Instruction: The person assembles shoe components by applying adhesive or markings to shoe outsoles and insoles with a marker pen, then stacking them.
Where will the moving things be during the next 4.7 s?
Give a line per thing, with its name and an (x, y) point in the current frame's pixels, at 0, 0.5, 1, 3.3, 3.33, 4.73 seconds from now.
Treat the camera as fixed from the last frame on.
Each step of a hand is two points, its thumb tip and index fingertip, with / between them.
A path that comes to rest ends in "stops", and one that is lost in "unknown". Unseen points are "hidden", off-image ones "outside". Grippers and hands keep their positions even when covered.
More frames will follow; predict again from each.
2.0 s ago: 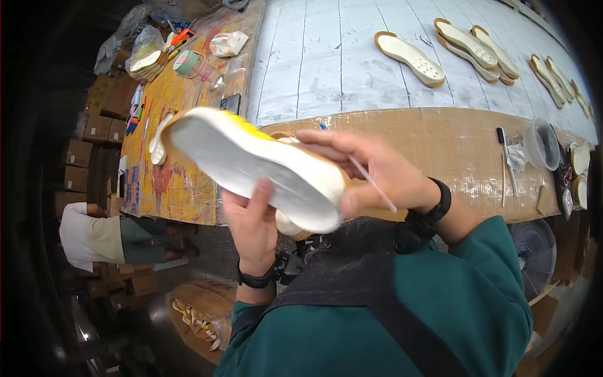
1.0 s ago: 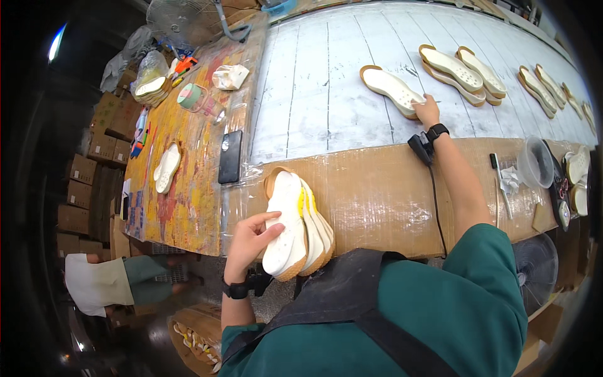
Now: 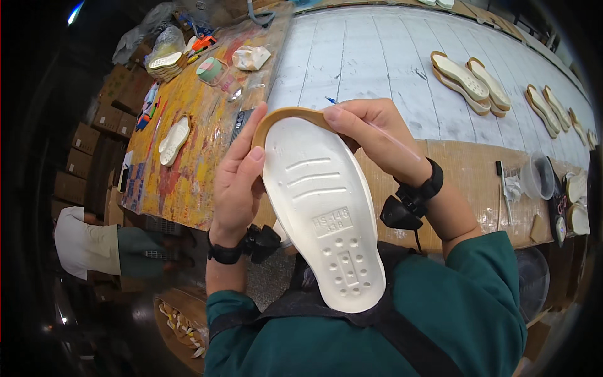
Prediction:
thin pen with blue tip: (379, 132) (374, 197) (357, 196) hidden hidden hidden
white and tan shoe sole: (290, 224) (290, 224) (290, 224) (270, 195) (267, 197) hidden
white and tan shoe sole: (320, 207) (304, 180) (281, 170) (231, 192) (228, 196) hidden
stack of white and tan shoe soles: (311, 198) (311, 198) (311, 198) (281, 202) (277, 204) hidden
left hand: (265, 157)/(260, 118) (300, 222)/(264, 172) (242, 176)/(246, 154) (216, 208)/(235, 192) (216, 206)/(234, 189) (280, 218)/(278, 215)
right hand: (330, 117)/(316, 123) (327, 216)/(315, 178) (316, 227)/(307, 158) (315, 185)/(306, 190) (313, 189)/(304, 194) (427, 86)/(422, 88)

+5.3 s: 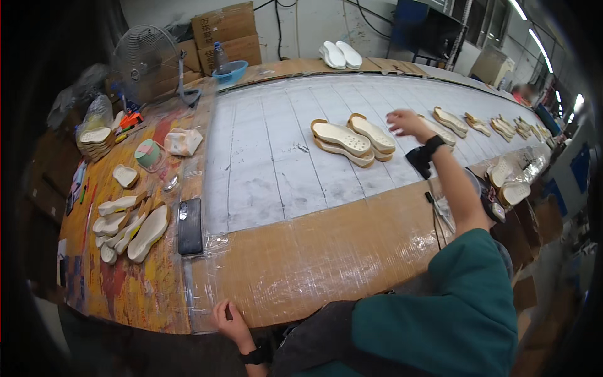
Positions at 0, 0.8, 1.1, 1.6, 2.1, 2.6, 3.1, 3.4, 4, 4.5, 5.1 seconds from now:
thin pen with blue tip: hidden hidden hidden (360, 211) (341, 269) (392, 272) (472, 268) (512, 262) (345, 257) (366, 251) (357, 256)
white and tan shoe sole: (341, 137) (307, 184) (299, 260) (335, 270) (306, 277) (294, 276) (293, 276) (270, 279) (282, 255) (278, 260) (287, 247)
left hand: (233, 303)/(230, 300) (303, 239)/(290, 227) (294, 263)/(257, 244) (290, 245)/(294, 235) (314, 295)/(296, 282) (290, 289)/(281, 279) (287, 288)/(280, 276) (264, 286)/(259, 278) (268, 263)/(264, 248) (275, 272)/(257, 256) (306, 268)/(273, 255)
right hand: (396, 119)/(395, 118) (338, 196)/(329, 191) (333, 222)/(319, 225) (325, 220)/(308, 217) (321, 280)/(306, 272) (490, 318)/(484, 325) (497, 279)/(504, 279) (447, 282)/(454, 278) (324, 274)/(311, 238) (342, 258)/(333, 251) (347, 260)/(346, 258)

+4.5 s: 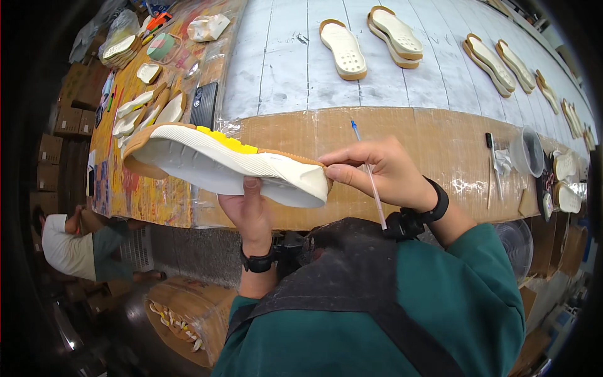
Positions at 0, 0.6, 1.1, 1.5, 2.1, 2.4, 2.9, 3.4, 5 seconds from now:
thin pen with blue tip: (369, 175) (362, 176) (360, 166) (380, 176) (409, 173) (446, 161) hidden hidden hidden
white and tan shoe sole: (228, 165) (245, 147) (243, 157) (225, 164) (253, 167) (249, 189) (304, 184) (311, 188) (311, 188)
white and tan shoe sole: (343, 49) (343, 49) (343, 49) (343, 49) (343, 49) (343, 49) (343, 49) (299, 116) (284, 182)
left hand: (246, 176)/(235, 153) (285, 176)/(250, 154) (279, 172)/(243, 156) (250, 169)/(226, 157) (250, 180)/(250, 152) (240, 189)/(264, 146) (307, 195)/(302, 188) (284, 163)/(255, 150) (282, 185)/(292, 160)
right hand: (332, 175)/(323, 162) (348, 177)/(348, 174) (346, 165)/(351, 166) (362, 171)/(365, 170) (390, 156)/(388, 170) (429, 130)/(424, 130) (364, 76)/(357, 74) (340, 133)/(329, 117) (369, 115)/(355, 99)

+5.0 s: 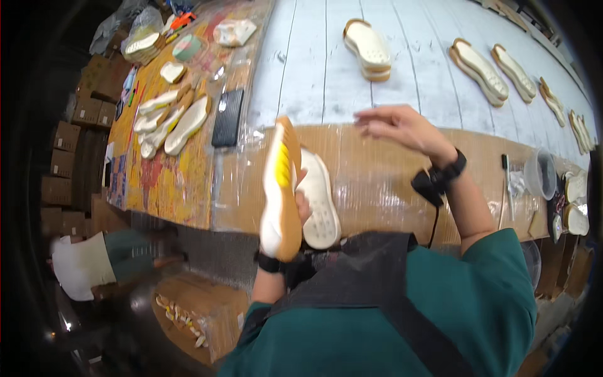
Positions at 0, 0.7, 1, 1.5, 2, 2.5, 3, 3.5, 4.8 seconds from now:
thin pen with blue tip: hidden (391, 203) (389, 154) (386, 206) (357, 214) (365, 191) (372, 168) (378, 147) (378, 219)
white and tan shoe sole: (282, 188) (312, 238) (312, 238) (312, 238) (312, 238) (312, 238) hidden hidden hidden
white and tan shoe sole: (368, 44) (308, 188) (337, 216) (331, 209) (291, 185) (267, 182) (313, 198) (317, 229) (317, 229)
white and tan shoe sole: (368, 65) (368, 65) (368, 65) (368, 65) (368, 65) (368, 65) (334, 56) (335, 214) (305, 200)
left hand: (285, 192)/(298, 169) (293, 170)/(259, 146) (290, 163)/(291, 141) (333, 221)/(298, 186) (285, 185)/(282, 167) (260, 192)/(276, 183) (305, 208)/(296, 191) (308, 168)/(287, 135) (260, 183)/(273, 163)
right hand: (370, 130)/(359, 114) (362, 192)/(353, 167) (349, 148)/(338, 139) (349, 213)/(336, 181) (328, 230)/(327, 176) (343, 104)/(336, 105) (343, 69)/(346, 70) (347, 155)/(334, 135) (348, 235)/(337, 175)

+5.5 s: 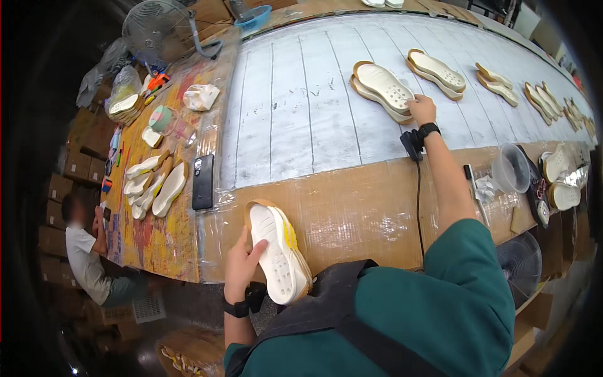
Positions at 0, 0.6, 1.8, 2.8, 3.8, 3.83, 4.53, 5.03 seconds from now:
thin pen with blue tip: (310, 224) (320, 203) (341, 242) hidden (330, 244) (330, 244) (312, 263) hidden
white and tan shoe sole: (275, 250) (286, 276) (286, 276) hidden hidden hidden hidden hidden
white and tan shoe sole: (383, 87) (279, 268) (252, 250) (263, 308) stops
white and tan shoe sole: (379, 101) (379, 101) (379, 101) (310, 125) (264, 274) (268, 281) (215, 266) (204, 261)
left hand: (261, 243)/(248, 228) (253, 226)/(230, 195) (235, 248)/(234, 223) (245, 229)/(222, 205) (239, 254)/(209, 214) (248, 262)/(210, 219) (219, 245)/(193, 216) (181, 256)/(206, 238)
right hand: (408, 98)/(411, 99) (287, 206)/(278, 192) (307, 275)/(287, 220) (332, 140)/(328, 133) (296, 240)/(280, 224) (303, 260)/(281, 239) (279, 298)/(250, 228) (316, 225)/(299, 212)

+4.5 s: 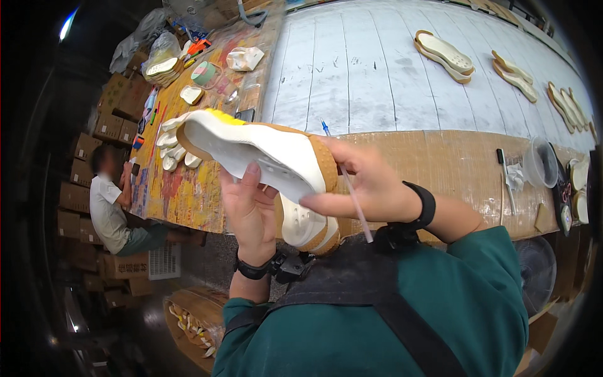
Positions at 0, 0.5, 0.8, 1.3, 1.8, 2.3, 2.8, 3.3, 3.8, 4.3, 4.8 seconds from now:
thin pen with blue tip: (348, 183) hidden hidden hidden hidden hidden (390, 201) hidden hidden hidden hidden
white and tan shoe sole: (256, 156) (240, 173) (292, 191) hidden hidden hidden hidden hidden hidden hidden hidden
stack of white and tan shoe soles: (309, 230) (309, 230) (308, 198) (262, 219) (301, 197) (304, 196) (303, 195) (288, 174) (315, 182) (310, 189) (314, 164)
left hand: (256, 166)/(234, 142) (213, 184)/(242, 169) (284, 188)/(289, 176) (222, 246)/(241, 224) (273, 215)/(293, 203) (277, 204)/(293, 200) (274, 205)/(291, 200) (278, 213)/(285, 187) (298, 221)/(305, 205) (303, 220)/(299, 208) (317, 204)/(278, 180)
right hand: (309, 216)/(293, 142) (353, 163)/(336, 154) (326, 206)/(328, 178) (296, 197)/(293, 199) (339, 162)/(337, 164) (348, 174)/(343, 166) (363, 198)/(362, 188) (351, 139)/(339, 151) (365, 147)/(352, 147) (339, 168)/(338, 162) (357, 172)/(354, 144)

